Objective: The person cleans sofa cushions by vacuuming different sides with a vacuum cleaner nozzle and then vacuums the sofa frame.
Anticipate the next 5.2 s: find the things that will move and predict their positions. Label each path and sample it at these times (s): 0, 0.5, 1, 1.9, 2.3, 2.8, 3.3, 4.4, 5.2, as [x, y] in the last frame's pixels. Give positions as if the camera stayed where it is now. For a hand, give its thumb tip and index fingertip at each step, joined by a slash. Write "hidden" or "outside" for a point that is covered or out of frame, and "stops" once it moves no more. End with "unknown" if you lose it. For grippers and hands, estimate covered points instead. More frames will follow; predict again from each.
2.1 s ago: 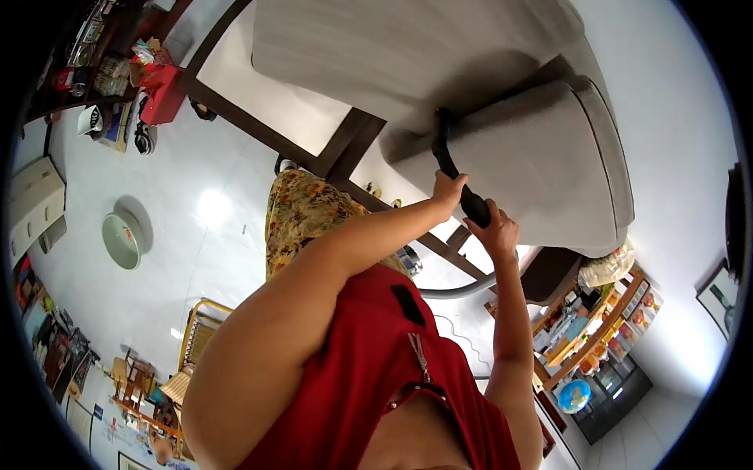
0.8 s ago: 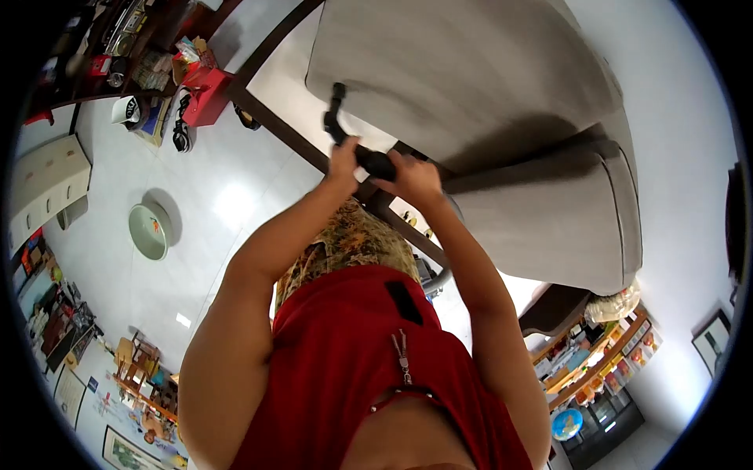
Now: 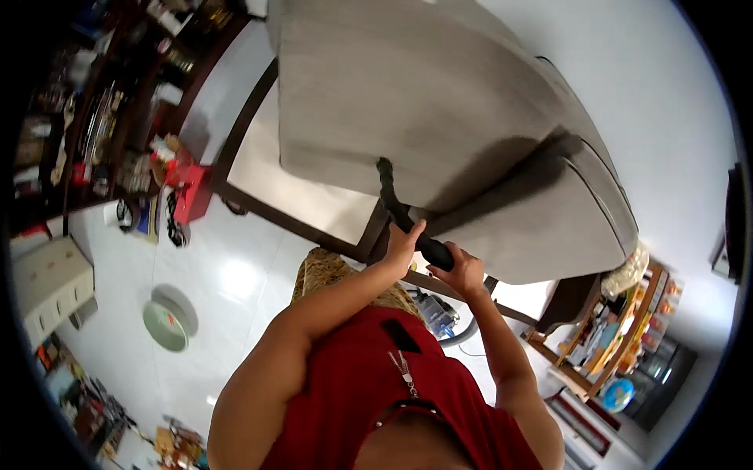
black vacuum wand with nozzle and hose: [402, 219] [517, 191] [593, 199] [589, 228] [594, 210] [533, 191] [426, 166] [407, 156] [455, 76]
large grey sofa seat cushion: [400, 106] [400, 106] [414, 108] [411, 116] [403, 126] [396, 107] stops
left hand: [424, 220]/[410, 220] [498, 133]/[490, 130] [489, 56]/[491, 25] [515, 118]/[524, 78] [495, 124]/[510, 86] [365, 122]/[362, 94] [325, 207]/[316, 186] [256, 199]/[258, 186] [286, 89]/[287, 76]
right hand: [431, 269]/[446, 245] [502, 258]/[523, 248] [564, 263]/[566, 253] [563, 307]/[566, 297] [579, 305]/[583, 284] [524, 272]/[546, 252] [459, 225]/[479, 195] [421, 229]/[450, 209] [462, 178]/[497, 165]

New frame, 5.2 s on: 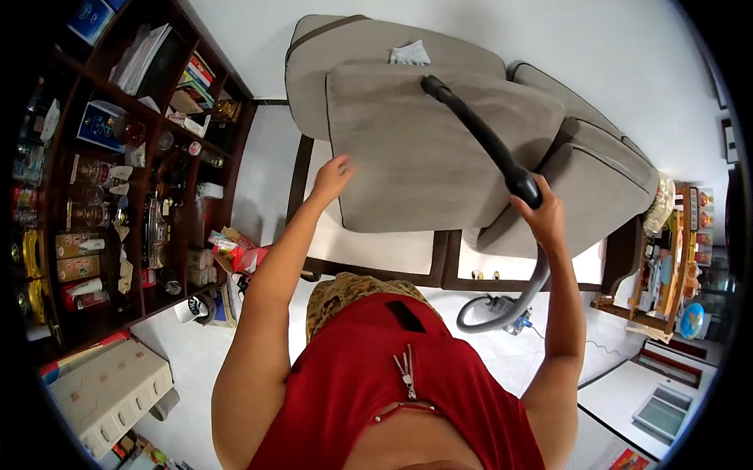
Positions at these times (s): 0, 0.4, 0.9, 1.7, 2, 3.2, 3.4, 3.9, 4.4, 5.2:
black vacuum wand with nozzle and hose: [484, 133] [499, 122] [535, 184] [362, 71] [448, 73] [412, 29] [406, 48] [471, 44] [476, 49] [483, 50]
small pale grey cloth: [409, 54] [409, 54] [413, 53] [191, 188] [217, 230] hidden hidden hidden hidden hidden
left hand: [354, 168]/[347, 157] [364, 102]/[356, 91] [404, 60]/[399, 56] [185, 189]/[187, 190] [203, 223]/[204, 231] [358, 92]/[353, 67] stops
right hand: [510, 198]/[527, 181] [519, 184]/[535, 168] [537, 250]/[549, 242] [388, 99]/[404, 83] [469, 107]/[489, 94] [423, 59]/[446, 61] [415, 73]/[439, 68] [482, 74]/[500, 78] [487, 76]/[505, 80] [490, 74]/[509, 77]

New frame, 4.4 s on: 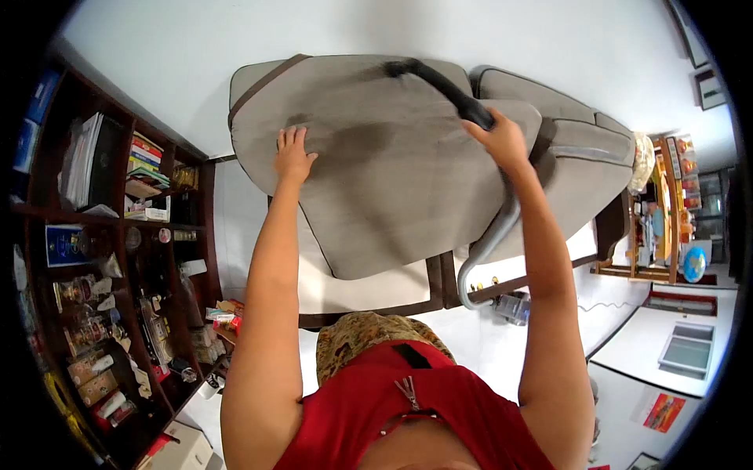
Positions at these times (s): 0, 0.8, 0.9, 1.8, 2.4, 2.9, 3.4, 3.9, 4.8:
black vacuum wand with nozzle and hose: [445, 87] [453, 85] [491, 95] [480, 111] [393, 157] [316, 151] [410, 159] [272, 196] [418, 140]
large grey sofa seat cushion: [398, 188] [399, 191] [400, 189] [403, 196] [405, 211] [412, 220] [409, 207] [416, 216] [411, 216]
left hand: [313, 156]/[302, 129] [313, 155]/[302, 128] [313, 155]/[302, 129] [335, 194]/[313, 170] [342, 237]/[322, 219] [353, 262]/[331, 246] [347, 237]/[323, 222] [347, 250]/[323, 232] [347, 249]/[323, 232]
right hand: [464, 123]/[482, 117] [467, 118]/[485, 111] [501, 128]/[521, 124] [497, 161]/[515, 153] [424, 194]/[442, 166] [350, 192]/[378, 156] [429, 197]/[456, 171] [303, 222]/[325, 189] [438, 174]/[463, 155]

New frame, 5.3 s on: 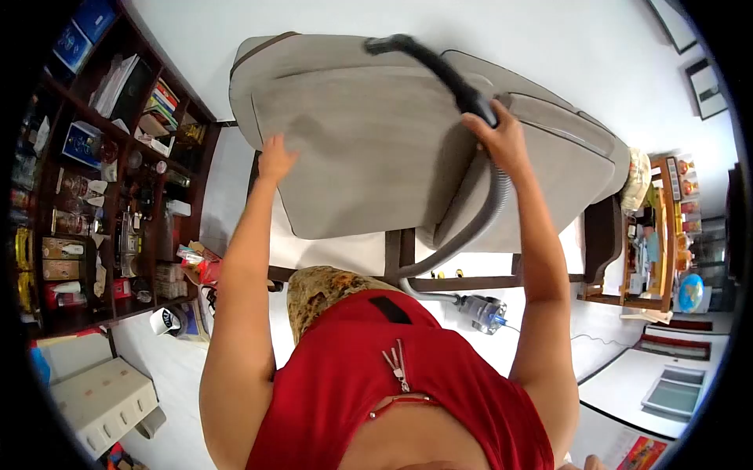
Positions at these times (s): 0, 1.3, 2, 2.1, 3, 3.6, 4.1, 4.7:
black vacuum wand with nozzle and hose: [442, 69] [441, 157] [362, 160] [382, 165] [576, 206] [583, 184] [630, 201] [633, 203]
left hand: [299, 151]/[282, 134] [376, 245]/[369, 236] [372, 191]/[375, 184] [397, 172]/[399, 170] [550, 224]/[545, 220] [484, 233]/[481, 234] [428, 242]/[426, 243] [482, 262]/[478, 260]
right hand: [464, 116]/[480, 110] [469, 199]/[483, 176] [394, 199]/[410, 176] [413, 200]/[426, 177] [586, 245]/[596, 227] [595, 224]/[603, 209] [633, 232]/[638, 227] [638, 237]/[642, 229]

